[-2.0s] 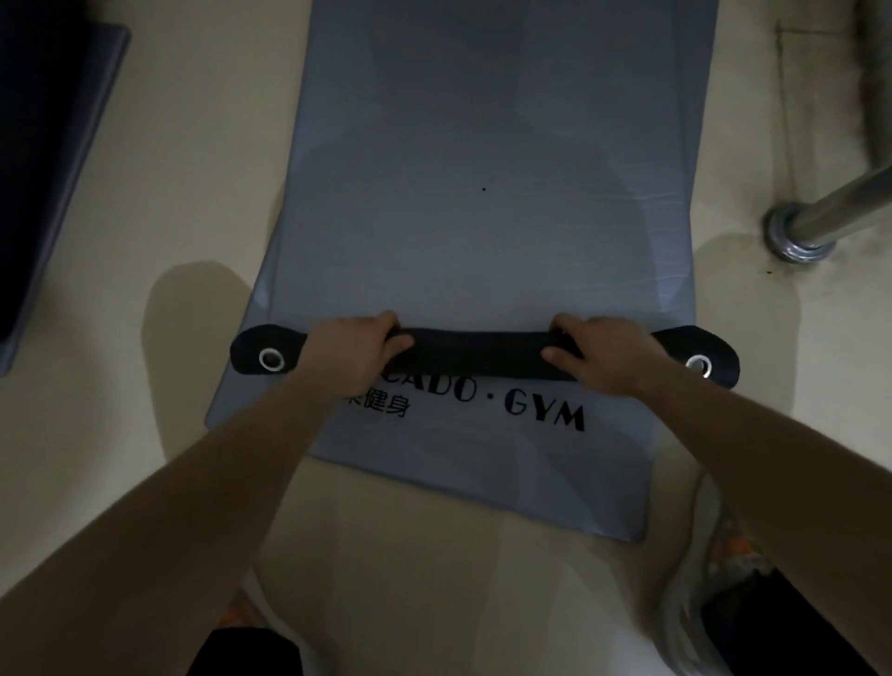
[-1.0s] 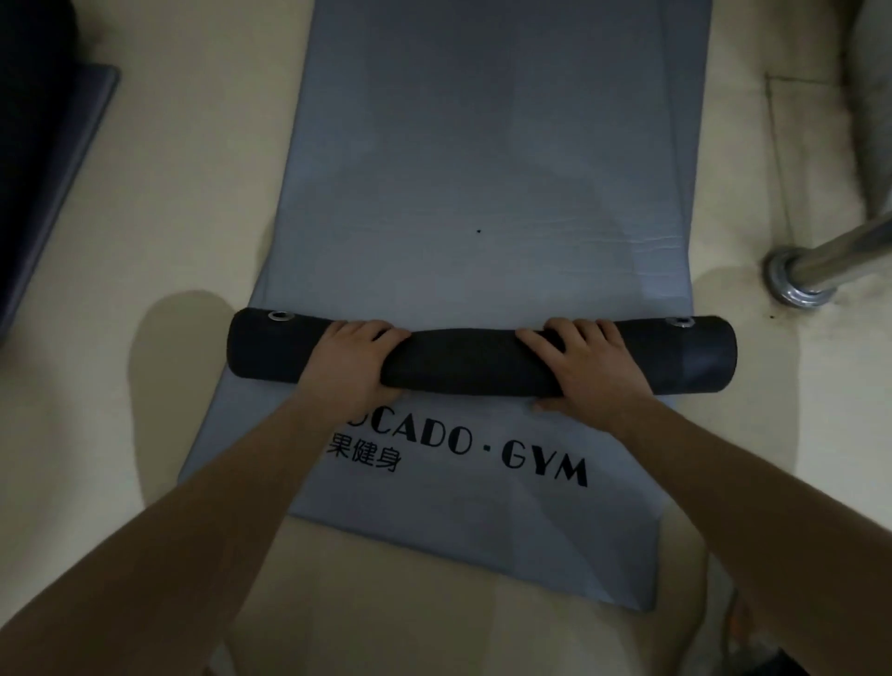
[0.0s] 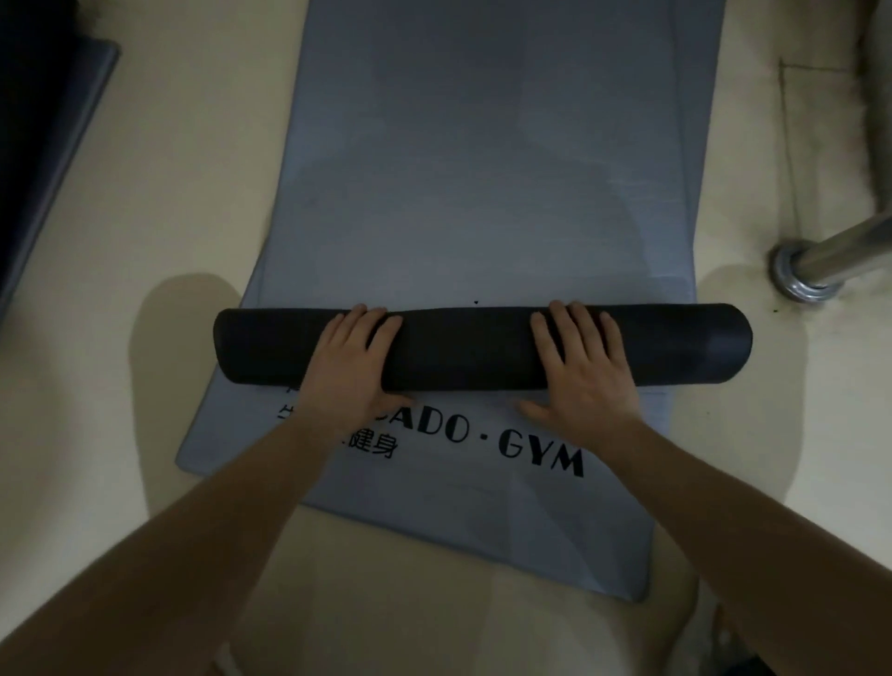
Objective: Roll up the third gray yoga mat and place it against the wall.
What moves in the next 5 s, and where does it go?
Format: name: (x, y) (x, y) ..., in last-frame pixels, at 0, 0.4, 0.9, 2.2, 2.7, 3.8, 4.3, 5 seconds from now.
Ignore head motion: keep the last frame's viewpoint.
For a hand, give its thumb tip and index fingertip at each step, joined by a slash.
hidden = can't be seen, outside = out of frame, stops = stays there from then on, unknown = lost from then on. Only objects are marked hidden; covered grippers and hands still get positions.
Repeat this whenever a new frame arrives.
gray yoga mat with black underside: (477, 343) (479, 359) (476, 315) (479, 368) (497, 309) (505, 332) (502, 274) (498, 373)
left hand: (413, 404)/(390, 322) (422, 418)/(405, 331) (415, 334)/(394, 290) (413, 405)/(397, 333) (421, 356)/(429, 273) (425, 399)/(434, 296) (435, 312)/(437, 219) (413, 422)/(422, 328)
right hand: (520, 388)/(544, 318) (545, 409)/(525, 337) (522, 327)/(520, 274) (526, 429)/(523, 336) (542, 382)/(558, 270) (561, 410)/(565, 289) (567, 351)/(566, 229) (563, 466)/(560, 328)

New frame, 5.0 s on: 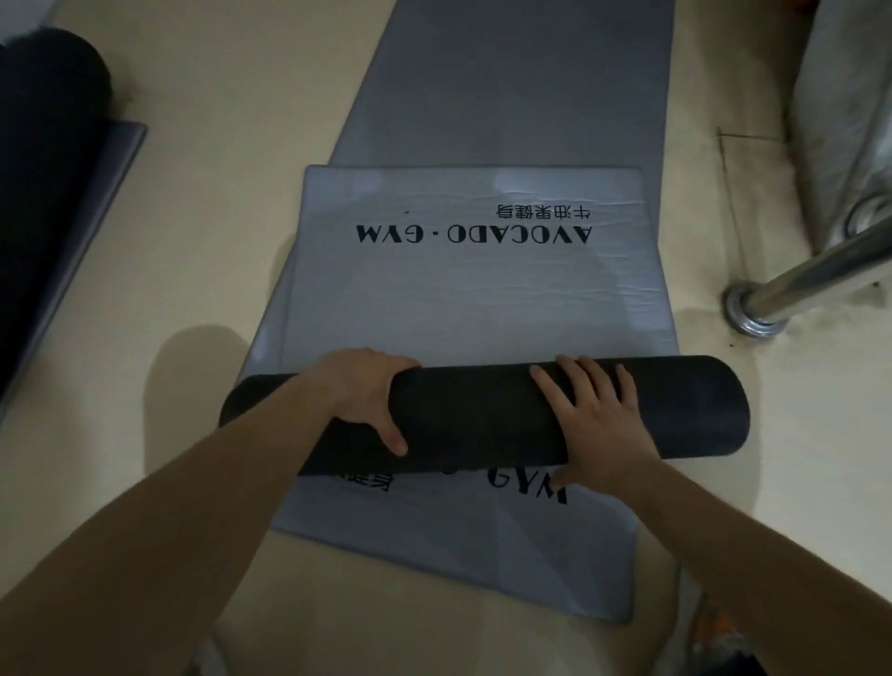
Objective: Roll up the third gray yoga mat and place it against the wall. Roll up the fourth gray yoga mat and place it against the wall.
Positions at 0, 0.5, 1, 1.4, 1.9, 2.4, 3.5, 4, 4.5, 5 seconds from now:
gray yoga mat with black underside: (484, 407) (481, 356) (483, 400) (482, 362) (485, 394) (490, 402) (205, 243) (135, 228) (88, 231) (88, 231)
gray yoga mat with black underside: (516, 91) (516, 91) (516, 91) (516, 91) (516, 91) (516, 91) (516, 91) (516, 91) (516, 91) (505, 398)
left hand: (409, 453)/(416, 368) (416, 399)/(399, 300) (412, 449)/(414, 353) (411, 431)/(392, 318) (409, 439)/(410, 341) (417, 430)/(351, 362) (115, 371)/(26, 311) (60, 349)/(11, 295) (378, 549)/(402, 464) (369, 549)/(397, 494)
right hand: (546, 491)/(537, 366) (533, 411)/(536, 309) (532, 450)/(534, 349) (528, 427)/(538, 308) (546, 444)/(529, 348) (549, 455)/(527, 342) (43, 277)/(142, 263) (98, 296)/(125, 252) (497, 493)/(510, 449) (500, 589)/(503, 522)

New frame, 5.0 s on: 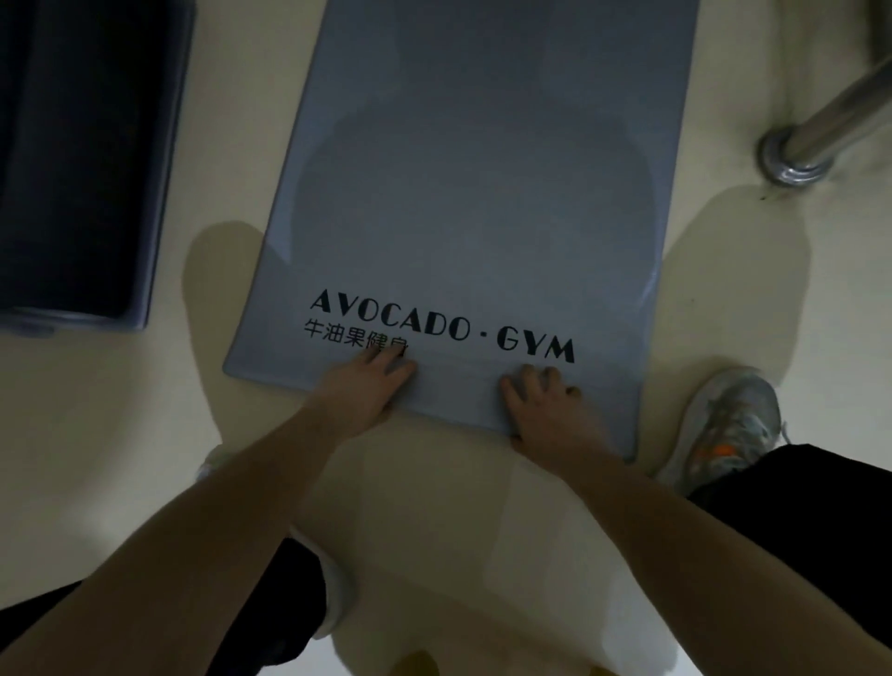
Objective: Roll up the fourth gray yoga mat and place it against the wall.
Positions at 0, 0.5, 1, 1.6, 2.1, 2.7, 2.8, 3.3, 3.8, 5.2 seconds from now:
gray yoga mat with black underside: (481, 188) (484, 144) (457, 279) (479, 277) (484, 262) (492, 279) (494, 274) (501, 225) (503, 260) (509, 262)
left hand: (389, 404)/(411, 358) (333, 272)/(328, 253) (384, 330)/(367, 284) (412, 278)/(384, 279) (434, 238)/(407, 230) (429, 313)/(435, 264) (436, 297)/(427, 248) (453, 237)/(427, 201) (438, 299)/(439, 243) (421, 314)/(437, 251)
right hand: (509, 434)/(512, 379) (557, 265)/(564, 269) (503, 341)/(533, 307) (537, 276)/(571, 288) (509, 327)/(547, 245) (545, 324)/(543, 285) (547, 321)/(549, 286) (542, 281)/(562, 181) (568, 310)/(555, 240) (555, 329)/(574, 246)

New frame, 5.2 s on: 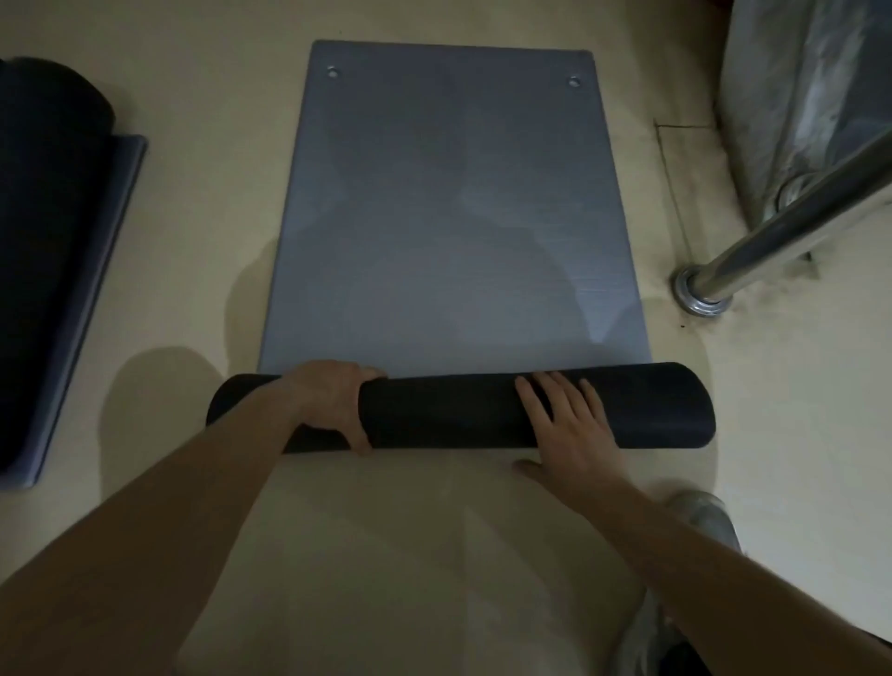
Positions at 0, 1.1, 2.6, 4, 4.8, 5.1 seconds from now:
gray yoga mat with black underside: (463, 399) (461, 378) (457, 392) (438, 379) (423, 323) (427, 324)
left hand: (373, 463)/(389, 385) (393, 435)/(395, 352) (377, 448)/(372, 352) (358, 420)/(363, 360) (336, 332)/(261, 294) (252, 350)/(177, 327)
right hand: (514, 467)/(525, 382) (527, 433)/(505, 345) (548, 438)/(502, 356) (495, 432)/(488, 326) (519, 294)/(564, 254) (565, 297)/(652, 271)

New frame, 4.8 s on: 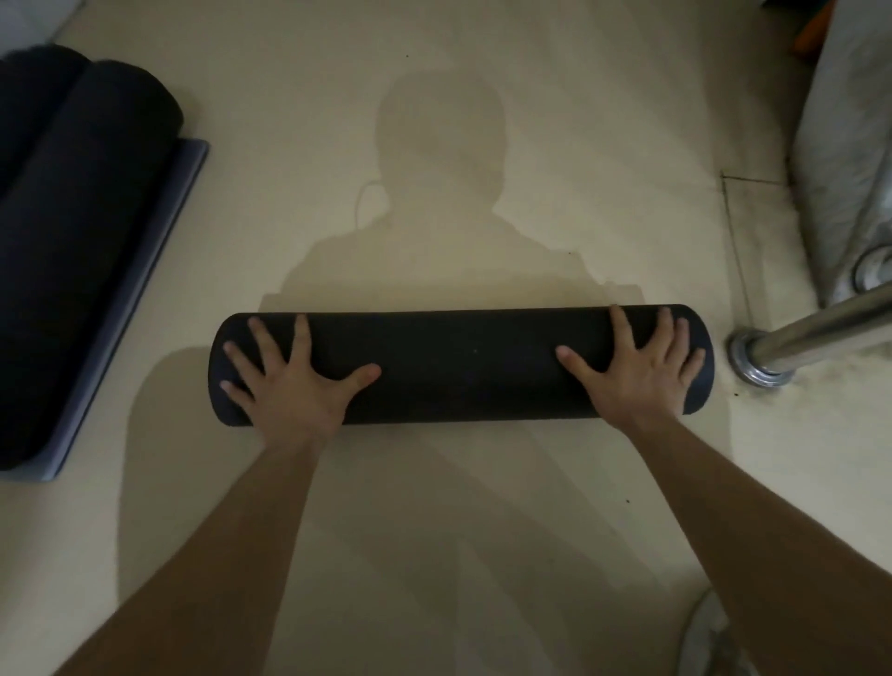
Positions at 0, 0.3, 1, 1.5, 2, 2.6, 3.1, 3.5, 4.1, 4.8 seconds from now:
gray yoga mat with black underside: (463, 365) (471, 370) (456, 368) (454, 348) (355, 442) (348, 412) (267, 425) hidden hidden hidden
left hand: (373, 365)/(301, 316) (286, 373)/(216, 340) (302, 368)/(224, 342) (302, 355)/(220, 403) (371, 402)/(297, 399) (376, 422)/(321, 411) (304, 436)/(272, 430) outside unknown
right hand: (569, 346)/(621, 308) (618, 356)/(716, 338) (556, 380)/(631, 318) (486, 401)/(496, 296) (374, 479)/(426, 384) (388, 438)/(434, 402) (332, 479)/(392, 430) outside unknown

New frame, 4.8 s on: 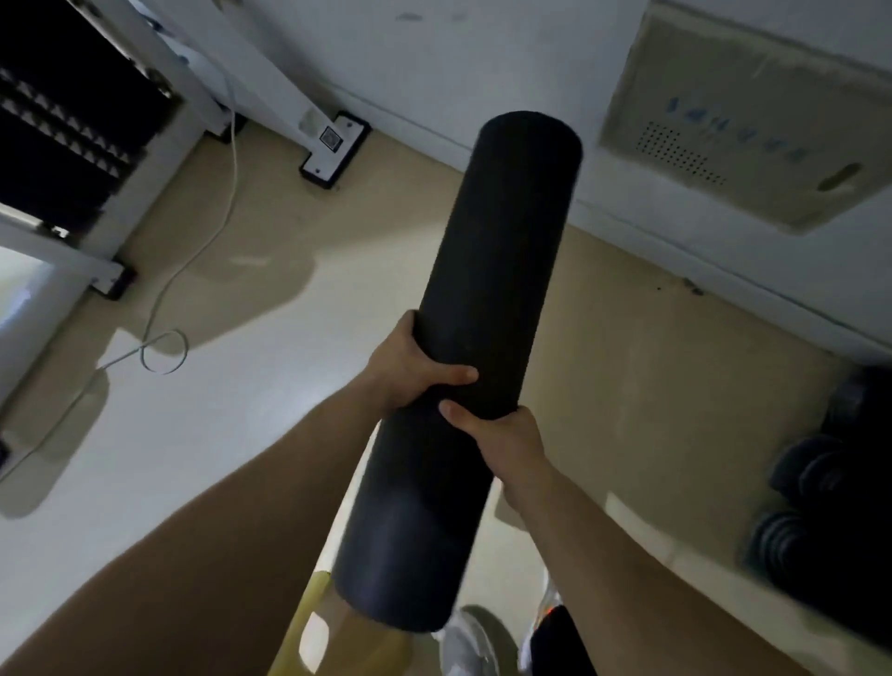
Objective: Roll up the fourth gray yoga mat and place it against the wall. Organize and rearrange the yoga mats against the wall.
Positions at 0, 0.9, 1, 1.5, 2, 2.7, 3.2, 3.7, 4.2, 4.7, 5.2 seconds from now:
gray yoga mat with black underside: (833, 583) (833, 583) (833, 583) (833, 583) (833, 583) (833, 583) (833, 583) (833, 583) (833, 583) (833, 583) (839, 559)
gray yoga mat with black underside: (463, 374) (473, 288) (472, 280) (484, 238) (503, 253) (521, 227) (514, 219) (481, 206) stops
left hand: (480, 375)/(437, 324) (410, 266)/(423, 233) (403, 246)/(401, 221) (368, 222)/(375, 178) (387, 243)/(391, 193) (432, 217)/(422, 169) (432, 216)/(431, 177) (460, 315)/(467, 269) (766, 559)/(763, 505) outside outside/(890, 554)
right hand: (437, 402)/(470, 403) (416, 260)/(401, 281) (410, 243)/(403, 274) (414, 193)/(407, 229) (433, 213)/(445, 248) (495, 227)/(502, 250) (498, 227)/(502, 255) (552, 320)/(587, 344) outside outside outside

